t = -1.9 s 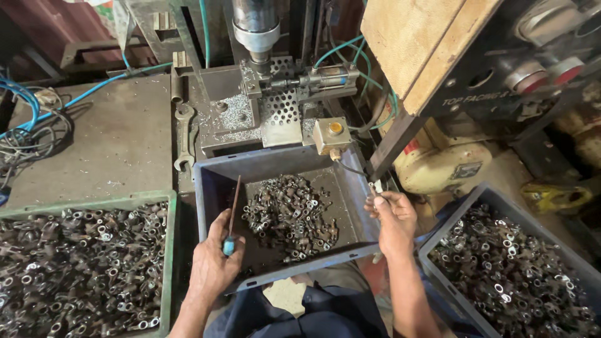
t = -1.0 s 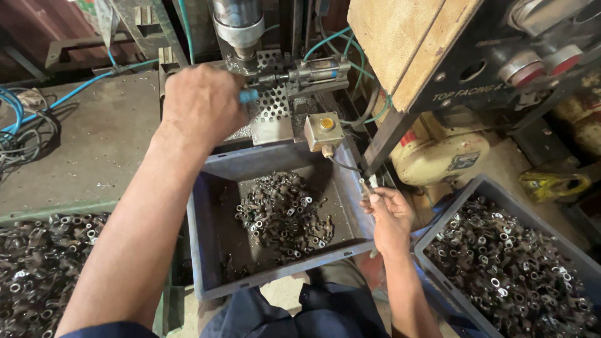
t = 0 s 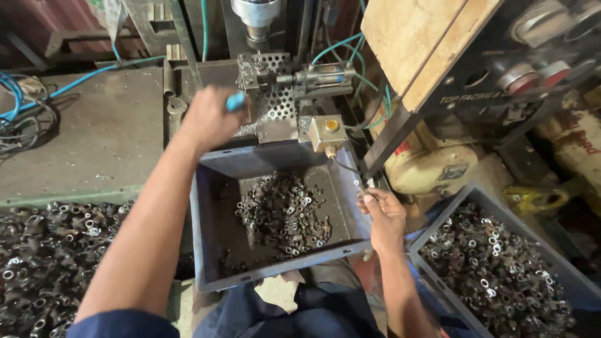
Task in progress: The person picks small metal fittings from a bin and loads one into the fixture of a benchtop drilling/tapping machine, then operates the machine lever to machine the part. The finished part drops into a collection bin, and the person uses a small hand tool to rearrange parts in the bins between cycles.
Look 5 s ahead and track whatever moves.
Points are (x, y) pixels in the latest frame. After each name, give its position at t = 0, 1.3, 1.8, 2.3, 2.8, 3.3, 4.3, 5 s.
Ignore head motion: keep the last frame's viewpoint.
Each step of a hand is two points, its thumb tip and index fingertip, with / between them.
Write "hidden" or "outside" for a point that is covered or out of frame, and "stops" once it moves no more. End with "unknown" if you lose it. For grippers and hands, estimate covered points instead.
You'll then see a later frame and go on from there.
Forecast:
blue-handled screwdriver: (239, 100) (229, 193) (157, 204) (109, 216) (115, 217) (157, 234) (255, 214) (236, 214)
small metal fitting: (362, 192) (263, 80) stops
small metal fitting: hidden hidden hidden hidden hidden (183, 238) (277, 242) (362, 190)
left hand: (247, 105)/(241, 100) (232, 197)/(232, 185) (163, 208)/(160, 193) (129, 246)/(124, 233) (136, 251)/(127, 241) (189, 240)/(176, 230) (265, 243)/(264, 232) (240, 235)/(242, 225)
right hand: (367, 198)/(368, 190) (301, 127)/(309, 109) (334, 186)/(349, 161) (342, 210)/(352, 195) (342, 210)/(351, 196) (308, 228)/(309, 208) (288, 240)/(286, 234) (371, 191)/(370, 186)

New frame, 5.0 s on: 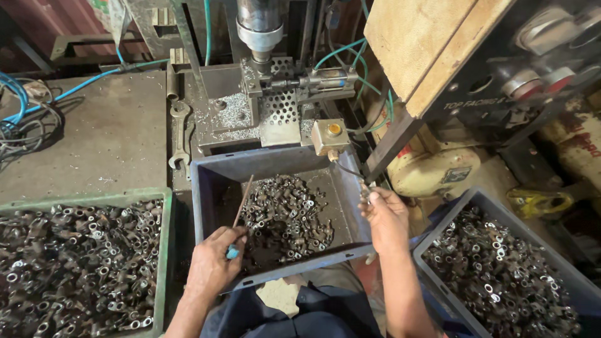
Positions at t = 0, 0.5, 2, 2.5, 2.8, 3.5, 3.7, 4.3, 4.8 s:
blue-handled screwdriver: (239, 218) (229, 200) (225, 181) (234, 202) (234, 202) (161, 206) (88, 218) (80, 230) (68, 232)
small metal fitting: (365, 194) (359, 197) (339, 181) (279, 95) (274, 90) (265, 84) stops
left hand: (243, 239)/(244, 229) (234, 214)/(226, 199) (232, 184)/(232, 173) (234, 208)/(236, 191) (234, 207)/(236, 191) (166, 213)/(162, 194) (98, 231)/(93, 222) (101, 252)/(96, 253) (102, 242)/(92, 246)
right hand: (374, 195)/(373, 190) (362, 205)/(364, 197) (350, 188)/(347, 180) (288, 94)/(289, 94) (279, 89)/(280, 86) (342, 179)/(353, 161) (353, 210)/(361, 197) (377, 206)/(378, 194) (364, 206)/(369, 190)

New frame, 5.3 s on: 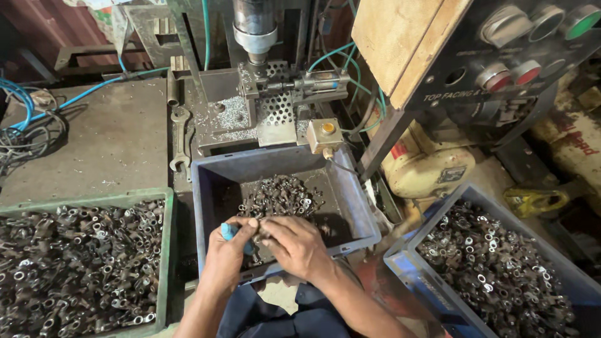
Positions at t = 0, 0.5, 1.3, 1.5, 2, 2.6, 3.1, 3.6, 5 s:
blue-handled screwdriver: (235, 237) (219, 193) (221, 199) (222, 197) (222, 196) (218, 120) (254, 97) (224, 190) (180, 196)
small metal fitting: (263, 87) (263, 87) (263, 87) (263, 87) (263, 87) (263, 87) (265, 89) (266, 131) hidden
small metal fitting: (260, 228) (361, 188) (367, 189) (364, 190) (365, 188) (357, 188) (355, 190) (318, 159) (263, 86)
left hand: (255, 222)/(259, 226) (232, 212)/(229, 206) (232, 217)/(228, 211) (231, 217)/(230, 209) (225, 217)/(220, 196) (221, 126)/(220, 117) (244, 104)/(244, 98) (227, 198)/(225, 185) (186, 194)/(181, 184)
right hand: (268, 240)/(264, 220) (355, 196)/(361, 184) (363, 199)/(371, 186) (361, 200)/(368, 187) (362, 197)/(370, 188) (359, 197)/(361, 192) (357, 199)/(360, 194) (329, 166)/(327, 158) (322, 142)/(331, 129)

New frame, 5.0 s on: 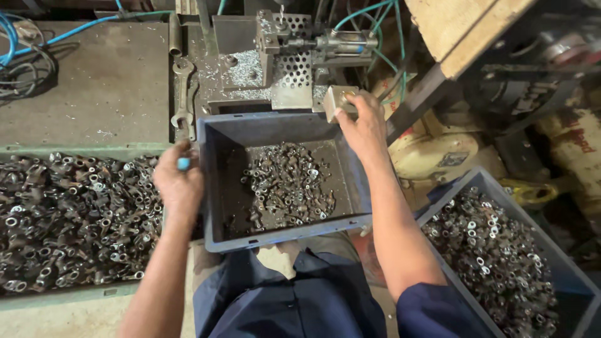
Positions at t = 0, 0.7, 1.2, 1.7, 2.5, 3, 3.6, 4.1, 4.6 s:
blue-handled screwdriver: (184, 154) (122, 174) (122, 172) (114, 169) (97, 176) (93, 175) (152, 190) (265, 182) (266, 55)
small metal fitting: hidden hidden hidden hidden (316, 130) (333, 126) hidden hidden hidden
small metal fitting: hidden hidden hidden hidden hidden hidden (190, 168) (307, 173) (334, 177)
left hand: (191, 153)/(186, 142) (138, 199)/(138, 193) (143, 203)/(138, 191) (134, 192)/(131, 184) (119, 195)/(118, 188) (116, 192)/(114, 189) (168, 173)/(163, 169) (283, 180)/(284, 173) (248, 59)/(257, 52)
right hand: (338, 112)/(349, 98) (264, 179)/(260, 169) (265, 180)/(261, 177) (265, 179)/(260, 179) (335, 131)/(329, 132) (354, 128)/(346, 128) (261, 187)/(258, 164) (306, 178)/(309, 169) (328, 186)/(332, 176)

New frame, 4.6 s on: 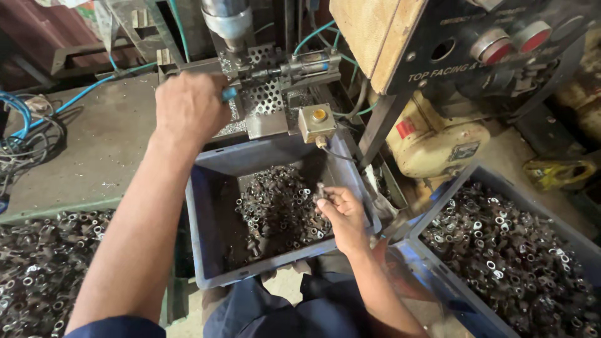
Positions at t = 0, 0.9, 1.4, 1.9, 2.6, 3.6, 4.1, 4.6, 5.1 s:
blue-handled screwdriver: (232, 90) (223, 173) (223, 174) (218, 172) (128, 218) (125, 219) (135, 216) (129, 218) (121, 239)
small metal fitting: (321, 194) (275, 124) (260, 81) (248, 76) stops
small metal fitting: hidden hidden hidden hidden (278, 172) (269, 171) (293, 170) (303, 178) (295, 186)
left hand: (215, 97)/(223, 89) (221, 190)/(221, 178) (223, 190)/(224, 180) (220, 187)/(219, 177) (143, 235)/(141, 224) (148, 235)/(143, 224) (156, 232)/(148, 232) (148, 233)/(143, 238) (136, 233)/(137, 223)
right hand: (322, 203)/(324, 192) (290, 124)/(287, 121) (271, 77)/(273, 78) (319, 118)/(329, 101) (281, 179)/(278, 169) (265, 178)/(265, 168) (290, 182)/(289, 166) (302, 189)/(298, 169) (288, 201)/(287, 178)

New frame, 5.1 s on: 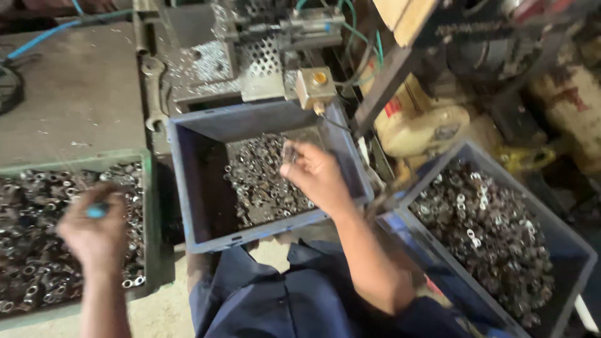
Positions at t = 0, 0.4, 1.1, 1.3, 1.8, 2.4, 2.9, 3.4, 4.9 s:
blue-handled screwdriver: (98, 202) (255, 159) (209, 83) (225, 41) (238, 39) (161, 135) (142, 214) (142, 213) (95, 220)
small metal fitting: hidden (266, 181) (326, 167) (333, 164) (334, 162) (322, 146) (256, 47) (245, 25) (245, 25)
left hand: (114, 196)/(115, 186) (261, 193)/(262, 178) (209, 87)/(208, 75) (206, 47)/(210, 42) (215, 32)/(211, 40) (167, 147)/(161, 135) (156, 251)/(143, 219) (156, 243)/(142, 219) (108, 228)/(101, 224)
right hand: (281, 168)/(281, 144) (270, 185)/(262, 168) (323, 170)/(323, 164) (333, 169)/(336, 165) (333, 172)/(335, 167) (332, 150)/(330, 145) (272, 49)/(273, 49) (266, 56)/(266, 45) (323, 174)/(329, 161)

